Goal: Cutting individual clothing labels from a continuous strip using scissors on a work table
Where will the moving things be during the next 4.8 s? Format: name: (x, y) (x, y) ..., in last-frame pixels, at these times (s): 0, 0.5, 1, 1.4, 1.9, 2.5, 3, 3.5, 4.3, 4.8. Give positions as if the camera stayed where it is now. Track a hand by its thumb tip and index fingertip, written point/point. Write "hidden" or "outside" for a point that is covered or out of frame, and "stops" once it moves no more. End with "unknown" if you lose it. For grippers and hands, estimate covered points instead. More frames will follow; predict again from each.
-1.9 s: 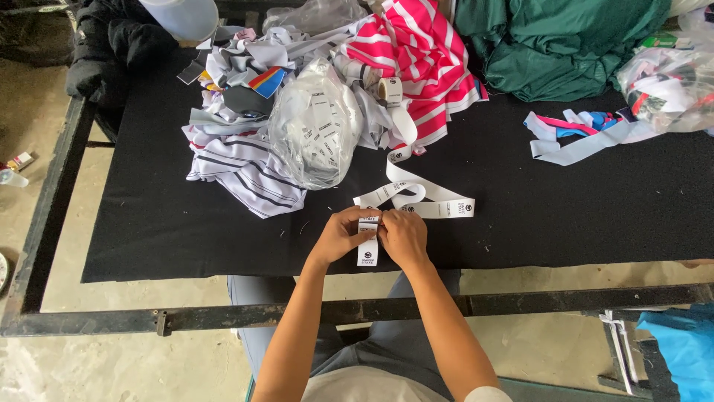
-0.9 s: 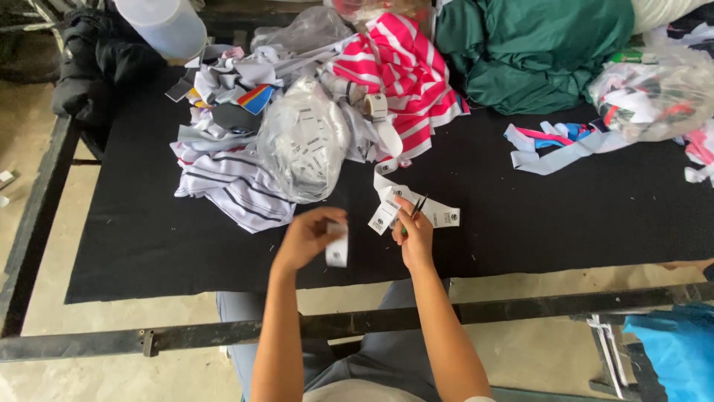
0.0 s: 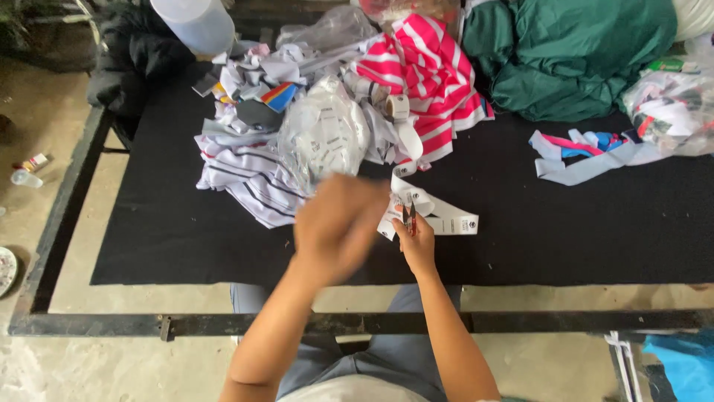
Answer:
long white printed label strip: (413, 204) (412, 202) (414, 201) (416, 203) (407, 204) (412, 188) (458, 124) (418, 167) (376, 198) (361, 194)
red and green thread snips: (411, 219) (408, 216) (406, 215) (412, 222) (416, 227) (447, 174) (581, 33) (479, 147) (369, 259) (373, 252)
left hand: (371, 182)/(373, 176) (374, 236)/(375, 231) (354, 285)/(353, 280) (387, 249)/(388, 238) (383, 236)/(380, 223) (364, 221)/(362, 224) (350, 225)/(345, 235) (352, 224)/(350, 218) (359, 215)/(368, 225) (340, 216)/(337, 207)
right hand: (392, 221)/(396, 210) (393, 220)/(396, 212) (392, 219)/(396, 219) (395, 223)/(396, 212) (407, 226)/(404, 204) (419, 186)/(421, 172) (545, 36)/(540, 19) (455, 147)/(460, 150) (350, 278)/(357, 269) (357, 262)/(360, 231)

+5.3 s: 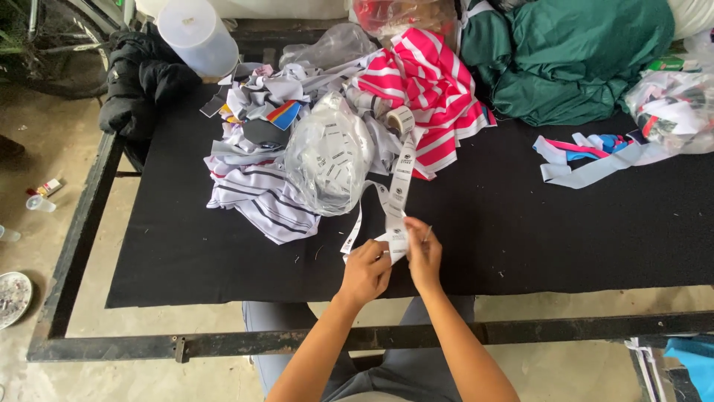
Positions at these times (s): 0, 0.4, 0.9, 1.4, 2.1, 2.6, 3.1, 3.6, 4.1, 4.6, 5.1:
long white printed label strip: (395, 212) (396, 214) (391, 211) (389, 210) (399, 220) (419, 214) (472, 147) (431, 217) (412, 210) (395, 230) (317, 210)
red and green thread snips: (418, 245) (443, 231) (447, 226) (416, 232) (435, 226) (460, 185) (581, 79) (512, 167) (478, 211) stops
left hand: (386, 258)/(388, 266) (402, 266)/(405, 259) (386, 249)/(389, 249) (372, 245)/(385, 249) (390, 255)/(405, 251) (388, 248)/(395, 238) (381, 245)/(385, 239) (384, 256)/(388, 264) (350, 232)/(356, 237) (344, 218)/(354, 204) (214, 187)/(238, 173)
right hand: (410, 230)/(405, 221) (412, 231)/(414, 219) (421, 224)/(425, 219) (387, 242)/(398, 233) (408, 228)/(414, 216) (436, 173)/(432, 178) (522, 85)/(513, 67) (436, 138)/(450, 142) (432, 225)/(440, 228) (343, 301)/(344, 302) (398, 246)/(400, 237)

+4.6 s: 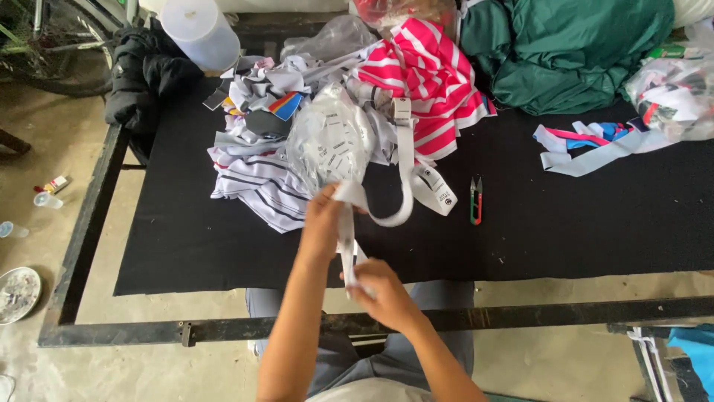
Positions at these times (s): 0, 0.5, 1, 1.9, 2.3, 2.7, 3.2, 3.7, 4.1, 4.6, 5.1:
long white printed label strip: (396, 214) (319, 195) (381, 224) (391, 205) (393, 227) (387, 225) (388, 205) (398, 197) (398, 201) (394, 203) (391, 206)
left hand: (346, 202)/(356, 190) (221, 165)/(244, 152) (379, 282)/(368, 243) (393, 209)/(383, 181) (392, 198)/(400, 208) (382, 190)/(384, 206) (386, 206)/(384, 221) (387, 214)/(383, 231) (395, 217)/(392, 232) (397, 217)/(394, 229) (394, 209)/(390, 225)
right hand: (346, 284)/(346, 285) (399, 233)/(402, 225) (379, 200)/(393, 214) (410, 178)/(413, 188) (412, 186)/(407, 202) (414, 202)/(396, 207) (450, 199)/(430, 178) (451, 168)/(435, 156) (443, 172)/(420, 162) (406, 186)/(397, 171) (409, 192)/(389, 184)

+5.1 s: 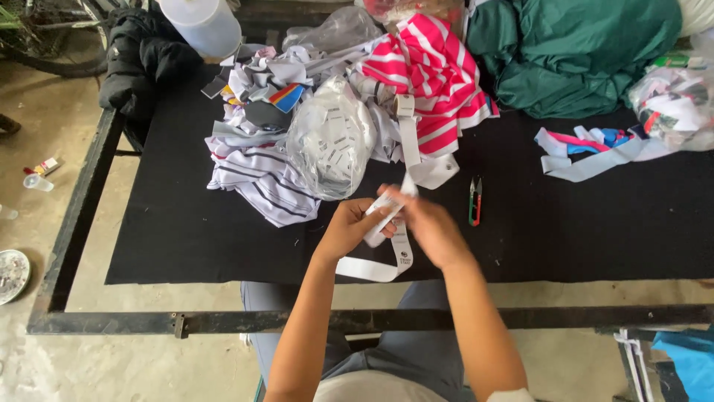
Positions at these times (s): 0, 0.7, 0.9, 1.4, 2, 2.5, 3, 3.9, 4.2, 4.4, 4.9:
long white printed label strip: (390, 208) (383, 197) (386, 189) (419, 189) (444, 142) (422, 186) (423, 184) (416, 190) stops
red and green thread snips: (475, 201) (475, 201) (475, 201) (475, 201) (475, 201) (476, 194) (433, 211) (390, 231) (390, 225) (390, 218) (397, 222)
left hand: (394, 211)/(388, 227) (392, 215)/(387, 232) (379, 201)/(377, 218) (376, 231)/(371, 237) (337, 215)/(341, 219) (352, 230)/(351, 234) (366, 206)/(370, 204) (372, 222)/(356, 194) (370, 222)/(358, 198) (367, 221)/(364, 208) (372, 227)/(369, 210)
right hand: (410, 194)/(389, 185) (424, 170)/(410, 158) (417, 182)/(415, 164) (515, 146)/(492, 132) (547, 55)/(540, 48) (464, 197)/(485, 197) (431, 217)/(427, 212) (374, 230)/(377, 227) (382, 228)/(389, 222) (383, 224)/(387, 221) (390, 219)/(395, 220)

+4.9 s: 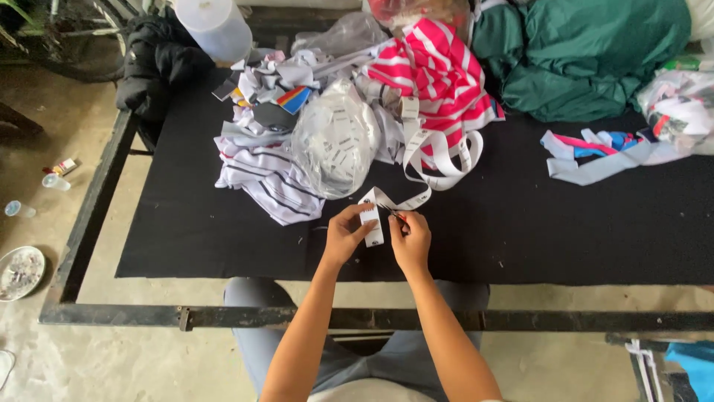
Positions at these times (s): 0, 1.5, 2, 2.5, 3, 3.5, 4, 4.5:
left hand: (373, 224)/(370, 207) (392, 229)/(397, 199) stops
right hand: (392, 216)/(396, 218) (415, 218)/(420, 225) stops

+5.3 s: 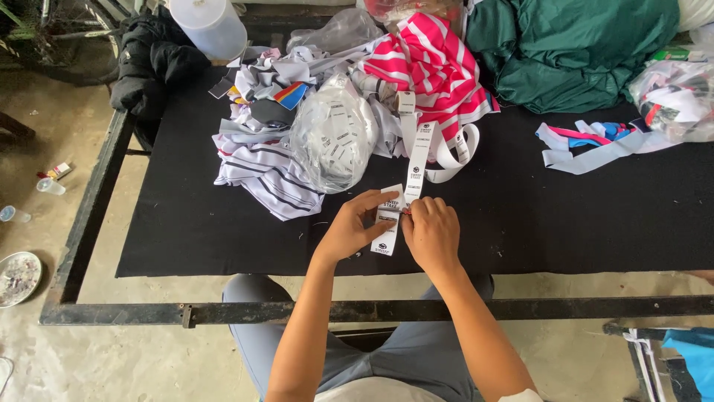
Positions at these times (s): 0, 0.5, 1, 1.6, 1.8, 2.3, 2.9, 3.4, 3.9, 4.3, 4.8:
long white printed label strip: (416, 174) (416, 174) (402, 170) (403, 187) (403, 187) (403, 186) (396, 186) (398, 184) (398, 186) (388, 194) (359, 225)
red and green thread snips: (399, 210) (418, 202) (412, 219) (471, 219) (479, 224) (474, 219) (423, 228) (400, 243) (438, 217) (433, 227) (430, 207)
cut white clothing label: (385, 234) (388, 237) (379, 238) (352, 229) (340, 218) (332, 138) hidden hidden hidden hidden hidden
left hand: (390, 226)/(397, 195) (395, 232)/(401, 200) (383, 226)/(383, 188) (356, 225)/(359, 191) (349, 203)/(351, 176) (341, 137)/(341, 128) (388, 241)/(381, 221) (382, 240)/(381, 220) (349, 230)/(347, 213) (312, 207)/(328, 198) (262, 220)/(265, 251)
right hand: (407, 215)/(412, 217) (401, 207)/(407, 198) (398, 229)/(400, 216) (447, 220)/(452, 216) (459, 216)/(461, 219) (453, 214)/(456, 217) (417, 226)/(414, 217) (398, 231)/(388, 227) (428, 220)/(438, 205) (420, 217)/(427, 204) (414, 198)/(420, 183)

